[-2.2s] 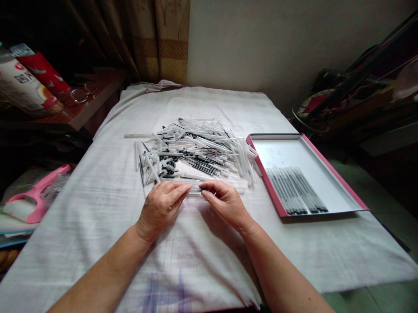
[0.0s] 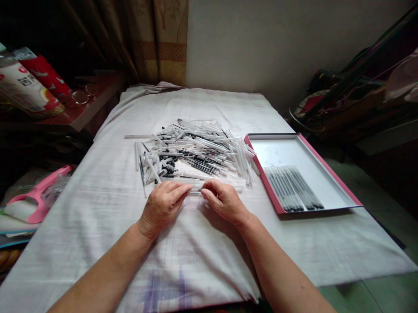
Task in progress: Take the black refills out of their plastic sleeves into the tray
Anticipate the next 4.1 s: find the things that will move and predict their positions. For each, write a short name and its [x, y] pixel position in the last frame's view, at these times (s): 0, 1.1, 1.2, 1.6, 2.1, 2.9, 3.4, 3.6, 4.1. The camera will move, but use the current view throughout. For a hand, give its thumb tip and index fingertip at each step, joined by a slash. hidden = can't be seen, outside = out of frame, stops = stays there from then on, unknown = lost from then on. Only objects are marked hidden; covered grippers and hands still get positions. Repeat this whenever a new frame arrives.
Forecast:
clear pen with black refill: [191, 189] [192, 189] [192, 187] [182, 178] [172, 180] [182, 191] [187, 191] [189, 193] [190, 193]
clear pen cap: hidden hidden hidden hidden [221, 177] [214, 177] [205, 184] [203, 188] [200, 193]
left hand: [187, 193]/[192, 187] [188, 194]/[195, 188] [187, 192]/[191, 184] [177, 177]/[180, 178] [169, 174]/[173, 176] [189, 192]/[192, 186] [191, 196]/[196, 189] [192, 197]/[196, 190] [191, 198]/[195, 194]
right hand: [203, 192]/[202, 192] [203, 188]/[206, 202] [208, 183]/[210, 198] [208, 185]/[207, 197] [220, 176]/[217, 180] [218, 179]/[213, 177] [211, 186]/[205, 183] [209, 188]/[202, 186] [204, 194]/[196, 192]

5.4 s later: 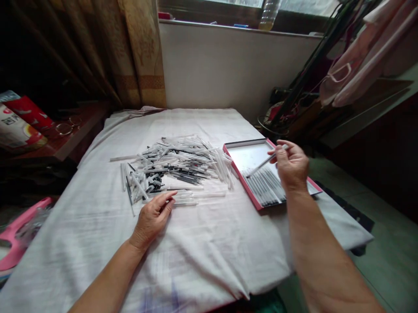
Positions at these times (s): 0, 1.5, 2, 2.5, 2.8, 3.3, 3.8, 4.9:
clear plastic pen sleeve: hidden hidden [216, 173] [194, 185] [181, 196] [181, 189] stops
thin black refill: hidden hidden hidden hidden hidden [201, 175] [210, 169] [198, 181]
left hand: [173, 201]/[177, 192] [171, 198]/[175, 200] [170, 196]/[174, 202] [177, 202]/[180, 193] [179, 202]/[182, 193] [176, 200]/[177, 191] [170, 197]/[174, 190] [175, 200]/[177, 193]
right hand: [276, 146]/[274, 142] [245, 160]/[241, 159] [218, 171]/[220, 170] [206, 181]/[203, 180] [190, 195]/[187, 192] [211, 174]/[213, 175] [219, 165]/[219, 167] [206, 173]/[204, 176]

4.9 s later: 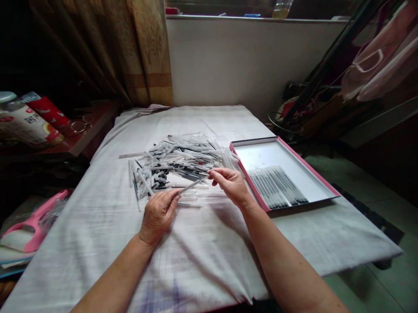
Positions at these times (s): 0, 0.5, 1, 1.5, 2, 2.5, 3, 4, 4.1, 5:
thin black refill: [201, 179] [188, 189] hidden hidden hidden hidden hidden hidden hidden hidden
small black end plug: hidden hidden hidden [199, 168] [202, 181] [201, 183] [203, 186] stops
right hand: [210, 171]/[207, 174] [200, 182]/[191, 179] [201, 171]/[198, 171] [199, 169]/[197, 169] [202, 184]/[200, 181] [204, 185]/[198, 183] [203, 185]/[203, 192] [205, 190]/[205, 193] [205, 191]/[204, 189] [206, 191]/[206, 194]

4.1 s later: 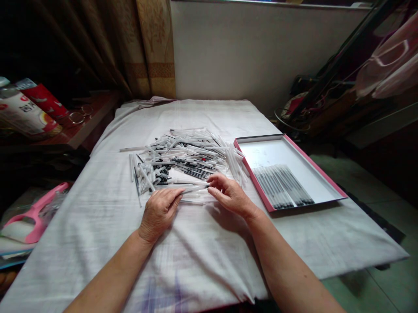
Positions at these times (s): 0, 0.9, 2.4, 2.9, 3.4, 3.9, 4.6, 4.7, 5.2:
clear plastic pen sleeve: [189, 190] [190, 190] [191, 192] [190, 189] [179, 191] [157, 186] [153, 183] [154, 183] [182, 198]
clear pen cap: hidden hidden hidden hidden hidden hidden [162, 172] [163, 171] [200, 182]
left hand: [181, 197]/[185, 190] [181, 198]/[185, 191] [182, 199]/[187, 193] [179, 196]/[179, 187] [173, 192]/[176, 194] [159, 182]/[163, 185] [154, 180]/[160, 184] [154, 180]/[160, 184] [184, 200]/[187, 199]
right hand: [209, 188]/[207, 187] [209, 189]/[209, 192] [209, 186]/[213, 199] [210, 182]/[215, 198] [199, 192]/[205, 207] [203, 188]/[207, 201] [164, 177]/[163, 172] [167, 174]/[163, 168] [202, 179]/[205, 175]

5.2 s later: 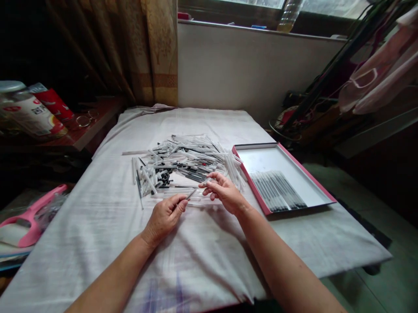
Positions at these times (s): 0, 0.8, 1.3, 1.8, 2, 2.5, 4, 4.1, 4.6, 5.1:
clear plastic pen sleeve: [184, 200] [190, 201] [191, 203] [191, 204] [191, 204] [192, 203] [194, 198] [193, 198] [194, 197] [234, 187]
clear pen cap: [202, 185] [202, 192] [199, 201] [198, 202] [198, 201] [199, 201] hidden hidden hidden hidden
right hand: [205, 182]/[207, 178] [203, 190]/[204, 189] [202, 203]/[198, 203] [202, 203]/[195, 205] [201, 202]/[195, 205] [202, 202]/[197, 205] [205, 188]/[210, 200] [204, 189]/[209, 199] [204, 186]/[206, 196] [243, 162]/[240, 158]

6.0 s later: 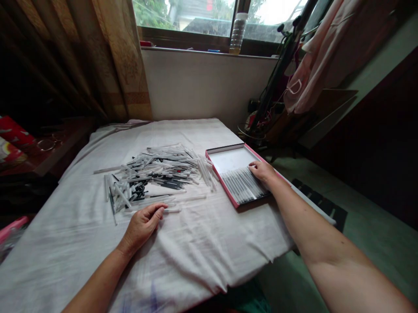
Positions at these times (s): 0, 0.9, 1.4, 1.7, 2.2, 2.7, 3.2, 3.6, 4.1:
clear plastic pen sleeve: [193, 197] [193, 197] [184, 194] [164, 203] [160, 198] stops
thin black refill: hidden hidden hidden hidden hidden [179, 185] [183, 177] [186, 177] [180, 182]
left hand: [164, 210]/[167, 208] [162, 201]/[163, 201] [160, 210]/[164, 205] [161, 210]/[163, 200] [153, 206]/[157, 200] stops
right hand: [249, 167]/[249, 166] [206, 183]/[206, 184] [195, 194]/[194, 195] [173, 199]/[171, 201] [187, 184]/[187, 184] [189, 184]/[190, 185] [198, 166]/[200, 168] [201, 165]/[204, 167] [194, 169]/[196, 171]

